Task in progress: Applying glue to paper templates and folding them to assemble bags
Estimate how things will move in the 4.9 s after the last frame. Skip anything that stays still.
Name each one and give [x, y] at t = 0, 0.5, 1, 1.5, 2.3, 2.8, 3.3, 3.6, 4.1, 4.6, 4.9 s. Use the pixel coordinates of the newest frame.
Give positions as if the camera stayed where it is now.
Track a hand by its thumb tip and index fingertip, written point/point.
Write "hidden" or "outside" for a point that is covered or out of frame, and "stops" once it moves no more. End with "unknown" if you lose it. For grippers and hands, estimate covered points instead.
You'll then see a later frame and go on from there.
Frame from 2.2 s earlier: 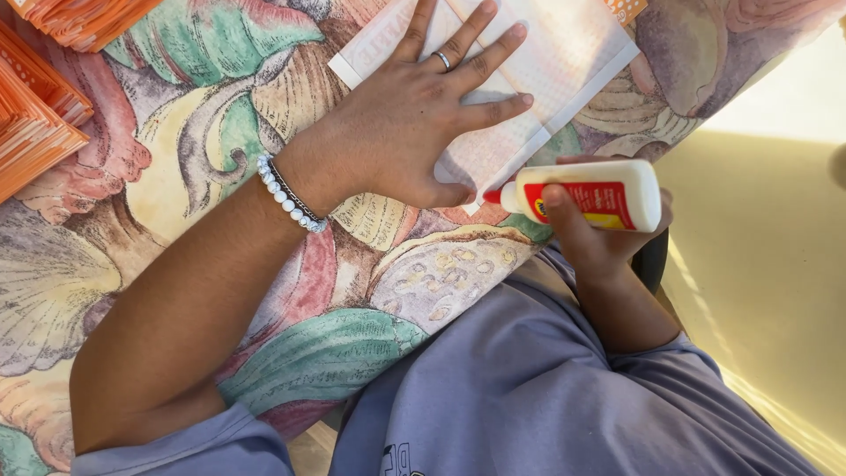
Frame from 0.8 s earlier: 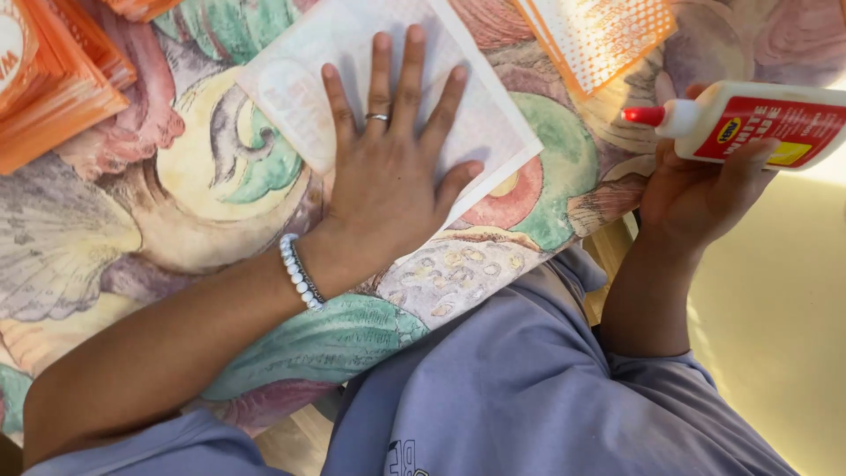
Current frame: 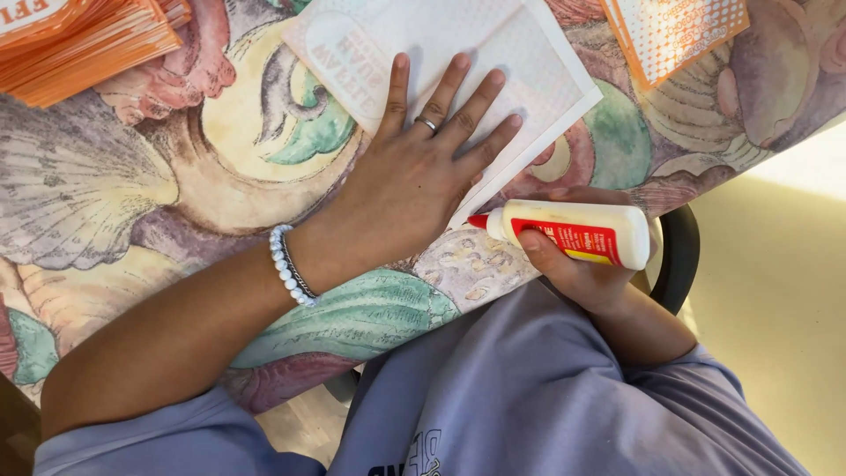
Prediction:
white glue bottle with red nozzle: [571, 233] [543, 245] [533, 244] [595, 195] [607, 173] [695, 100] [717, 84] [774, 68] [733, 132] stops
orange and white paper bag template: [443, 73] [435, 80] [434, 81] [436, 81] [437, 79] [434, 73] [435, 69] [437, 69] [449, 63] [454, 71] [473, 61]
left hand: [471, 177]/[518, 120] [464, 206]/[505, 144] [462, 206]/[504, 144] [462, 208]/[506, 145] [463, 209]/[509, 140] [464, 210]/[509, 139] [463, 208]/[506, 140] [463, 210]/[507, 140] [477, 213]/[511, 144] [490, 237]/[527, 162] [492, 260]/[501, 210]
right hand: [524, 232]/[563, 201] [515, 222]/[553, 200] [510, 225]/[541, 208] [579, 171]/[627, 148] [594, 156]/[667, 131] [662, 97]/[724, 88] [682, 82]/[754, 74] [722, 76]/[784, 73] [692, 91]/[778, 39] [485, 18]/outside [521, 5]/outside

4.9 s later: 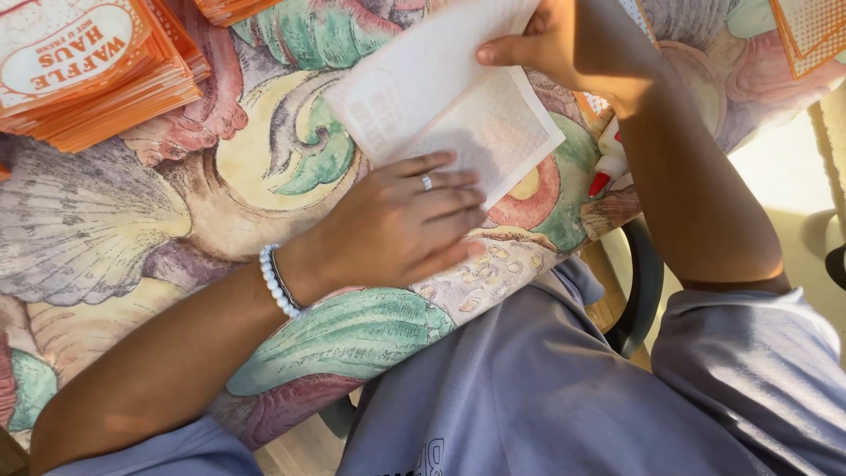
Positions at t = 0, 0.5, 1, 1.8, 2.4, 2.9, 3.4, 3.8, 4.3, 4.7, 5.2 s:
orange and white paper bag template: [449, 103] [434, 221] [516, 136] [530, 37] [525, 56] [510, 48] [515, 18] [526, 58] [543, 33] [550, 45] [503, 122]
left hand: [478, 261]/[482, 221] [425, 121]/[460, 196] [447, 119]/[426, 164] outside outside outside outside [514, 28]/outside outside outside [441, 122]/[450, 62]
right hand: [484, 60]/[484, 28] [549, 97]/[492, 111] [642, 63]/[593, 6] outside outside outside outside [549, 74]/outside [640, 7]/outside outside [548, 43]/outside

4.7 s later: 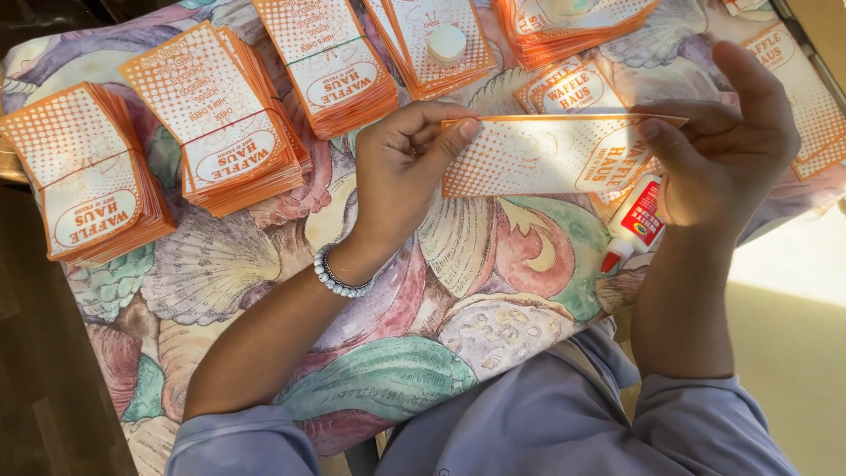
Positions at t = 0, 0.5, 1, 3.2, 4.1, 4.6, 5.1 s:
orange and white paper bag template: [555, 155] [522, 207] [486, 238] [819, 113] stops
orange and white paper bag template: [584, 103] [584, 103] [584, 103] [584, 103] [605, 119] [604, 129] [592, 109]
left hand: [472, 126]/[473, 118] [464, 208]/[474, 168] [474, 281]/[465, 221] outside [582, 116]/[590, 91] [576, 115]/[579, 118] [519, 122]/[533, 117]
right hand: [639, 122]/[720, 49] [555, 152]/[562, 124] [508, 199]/[487, 194] [710, 118]/[723, 110] [620, 139]/[619, 135] [611, 162]/[627, 141] [661, 124]/[674, 107]

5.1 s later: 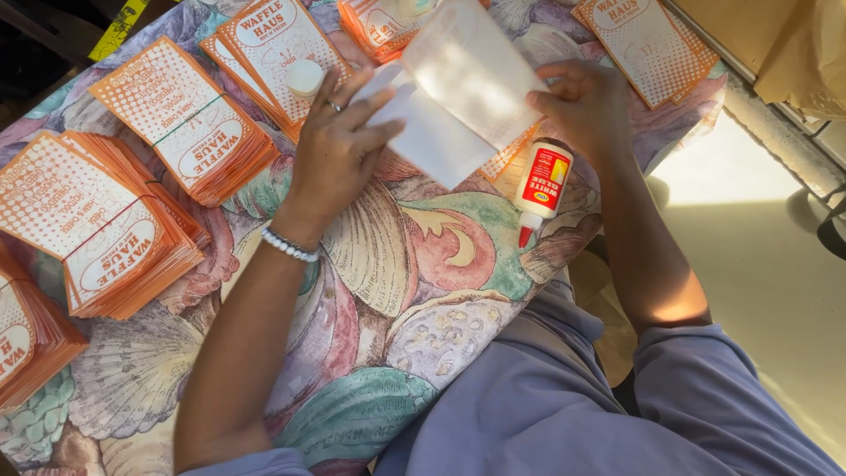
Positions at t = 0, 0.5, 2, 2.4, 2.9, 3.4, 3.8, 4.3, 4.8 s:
white glue bottle with red nozzle: [543, 178] [543, 178] [774, 211] [524, 223] [529, 212] [527, 206] [534, 195] [534, 194] [542, 189]
orange and white paper bag template: [456, 103] [447, 140] [443, 162] stops
left hand: [395, 135]/[404, 127] [453, 179]/[461, 143] [443, 249]/[457, 193] stops
right hand: [529, 96]/[535, 76] [534, 184]/[579, 110] [753, 220]/[789, 207] [499, 230]/[512, 213] [499, 219]/[519, 215] [499, 211]/[518, 201] [510, 195]/[525, 203] [513, 195]/[527, 196] [518, 190]/[534, 191]

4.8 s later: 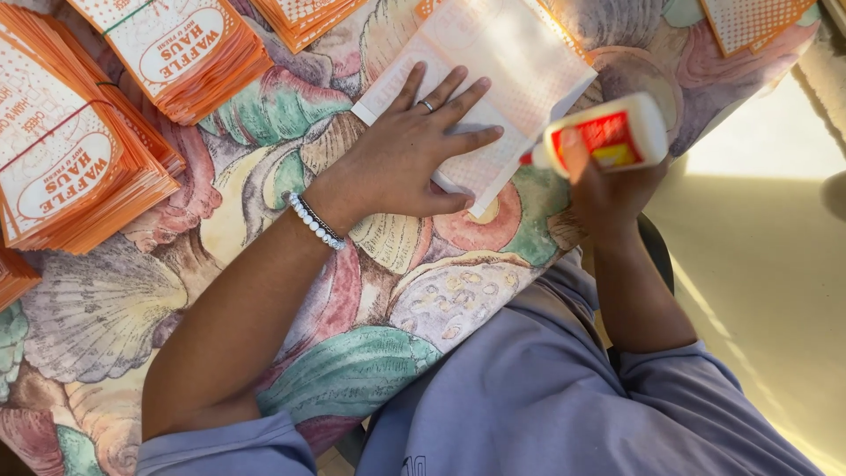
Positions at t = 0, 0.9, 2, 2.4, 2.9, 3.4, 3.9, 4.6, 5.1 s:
white glue bottle with red nozzle: [604, 138] [617, 125] [581, 150] [704, 98] [660, 118] [499, 209] [491, 208] [557, 151] [574, 131]
orange and white paper bag template: [477, 91] [476, 91] [475, 88] [414, 133] [406, 116] [399, 122] stops
left hand: [465, 204]/[498, 133] [464, 205]/[499, 133] [466, 207]/[499, 132] [472, 190]/[465, 137] [478, 172]/[470, 111] [426, 227]/[437, 169] [422, 230]/[435, 170] stops
right hand: [564, 136]/[584, 140] [583, 122]/[594, 130] [558, 142]/[579, 153] [676, 86]/[745, 56] [632, 112]/[666, 97] [464, 218]/[479, 191] [456, 212]/[486, 187] [511, 152]/[556, 158] [532, 136]/[610, 134]

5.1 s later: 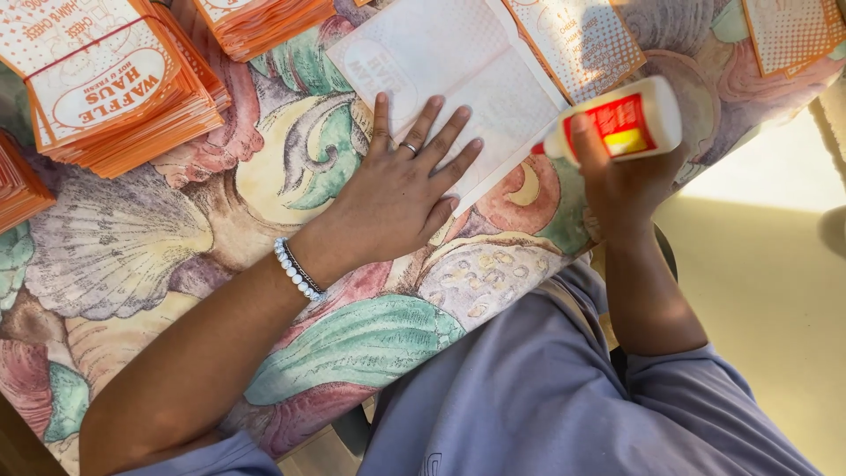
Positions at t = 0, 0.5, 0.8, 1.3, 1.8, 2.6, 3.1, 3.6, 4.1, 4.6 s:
white glue bottle with red nozzle: [617, 123] [610, 130] [569, 155] [594, 141] [637, 107] [684, 79] [664, 101] [675, 97] stops
orange and white paper bag template: [449, 87] [448, 89] [448, 88] [447, 88] [449, 85] [455, 88] [462, 110] [461, 117] [485, 144] [522, 211]
left hand: [460, 202]/[482, 140] [461, 202]/[481, 141] [460, 201]/[482, 140] [458, 204]/[480, 142] [459, 203]/[481, 140] [459, 201]/[482, 140] [451, 200]/[471, 181] [452, 207]/[469, 192] [457, 218]/[411, 217] [521, 138]/[515, 189]
right hand: [575, 123]/[650, 131] [566, 124]/[616, 132] [535, 146]/[558, 155] [557, 132]/[602, 134] [596, 106]/[635, 99] [647, 72]/[661, 80] [648, 104]/[720, 70] [492, 93]/[527, 6] [530, 77]/[536, 64] [560, 146]/[562, 132]

